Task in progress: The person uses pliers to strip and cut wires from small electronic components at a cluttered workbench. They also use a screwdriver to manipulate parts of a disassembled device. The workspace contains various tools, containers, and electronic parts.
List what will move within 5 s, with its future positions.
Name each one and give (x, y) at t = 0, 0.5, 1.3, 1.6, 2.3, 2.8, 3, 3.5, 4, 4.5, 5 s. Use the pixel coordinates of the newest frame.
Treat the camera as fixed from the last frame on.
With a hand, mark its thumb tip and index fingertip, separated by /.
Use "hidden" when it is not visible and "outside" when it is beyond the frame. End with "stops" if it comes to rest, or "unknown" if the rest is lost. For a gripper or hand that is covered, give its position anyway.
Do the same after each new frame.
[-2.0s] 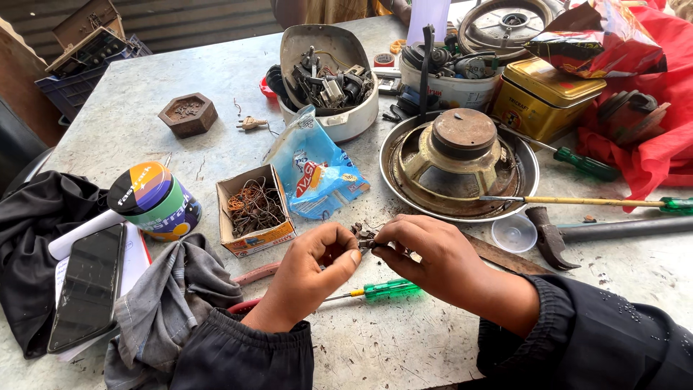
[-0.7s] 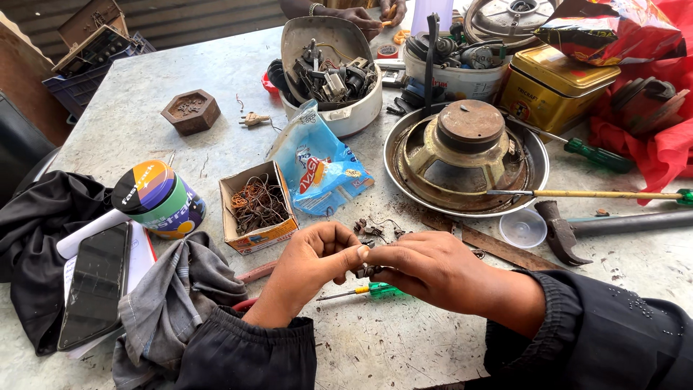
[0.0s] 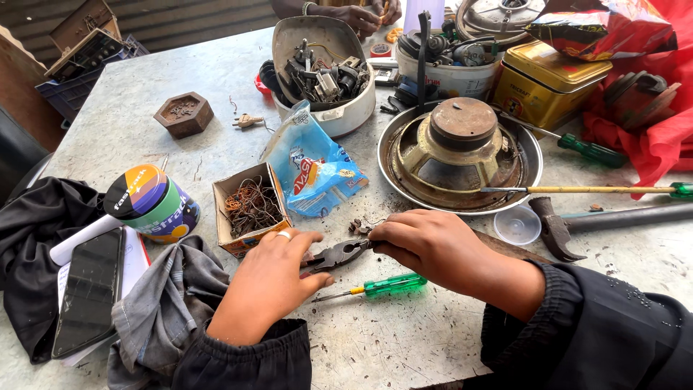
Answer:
red-handled pliers: (316, 262) (318, 269) (328, 255) (322, 250) (326, 265) (335, 275) (334, 275) (338, 278) (347, 255) (331, 227) (305, 222)
small dark electronic component: (371, 243) (382, 232) (384, 216) (390, 211) (387, 221) (388, 237) (388, 237) (403, 245) (397, 223) (400, 205) (375, 195)
left hand: (333, 279)/(320, 236) (323, 280)/(309, 259) (349, 272)/(325, 246) (338, 266)/(317, 239) (344, 278)/(329, 249) (347, 291)/(335, 265) (348, 294)/(335, 265) (350, 289)/(339, 262) (340, 309)/(310, 229) (317, 251)/(297, 200) (291, 246)/(264, 199)
right hand: (378, 254)/(375, 238) (386, 242)/(383, 228) (391, 228)/(389, 208) (397, 223)/(394, 201) (399, 229)/(394, 213) (404, 248)/(388, 230) (400, 249)/(389, 231) (393, 263)/(367, 236) (393, 244)/(382, 217) (395, 225)/(389, 193) (400, 324)/(368, 278)

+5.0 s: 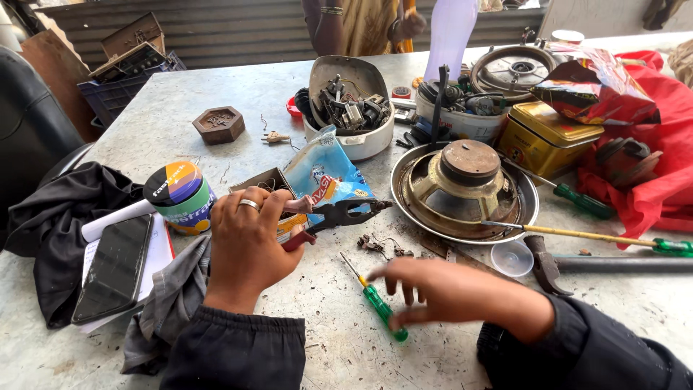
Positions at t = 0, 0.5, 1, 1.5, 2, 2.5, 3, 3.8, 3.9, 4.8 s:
red-handled pliers: (323, 218) (329, 243) (343, 276) (349, 273) (347, 271) (341, 269) (341, 269) (338, 254) (340, 255) (344, 271)
short green-handled screwdriver: (375, 298) (348, 331) (439, 224) (421, 227) (423, 252) (417, 266) (418, 263) (442, 240) (443, 243) (449, 244)
small dark electronic component: (383, 205) (389, 237) (394, 282) (396, 274) (386, 269) (387, 270) (389, 269) (394, 243) (396, 244) (397, 271)
left hand: (301, 242)/(286, 196) (316, 265)/(302, 221) (323, 294)/(323, 248) (331, 292)/(328, 249) (331, 292)/(328, 251) (328, 296)/(330, 252) (328, 294)/(329, 252) (340, 277)/(324, 239) (339, 278)/(326, 245) (324, 280)/(327, 259)
right hand: (394, 324)/(368, 280) (401, 350)/(377, 347) (456, 200)/(442, 194) (454, 177)/(439, 199) (397, 270)/(399, 252) (398, 281)/(405, 265) (401, 277)/(398, 264) (410, 248)/(406, 234) (410, 249)/(406, 235) (529, 170)/(497, 226)

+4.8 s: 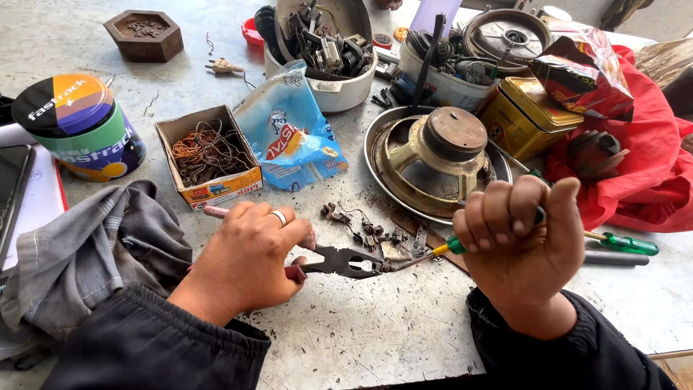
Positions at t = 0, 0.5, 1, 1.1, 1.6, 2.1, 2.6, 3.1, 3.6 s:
short green-handled screwdriver: (457, 245) (458, 241) (465, 232) (465, 233) (461, 238) (460, 237) (459, 238) (458, 237) (450, 242)
small dark electronic component: (387, 266) (390, 264) (389, 257) stops
right hand: (577, 177)/(524, 235) (570, 179)/(522, 232) (574, 180)/(529, 211) (573, 183)/(530, 213) (568, 203)/(522, 225) (572, 195)/(525, 225) (572, 200)/(525, 229) (571, 199)/(524, 228) (547, 210)/(509, 233)

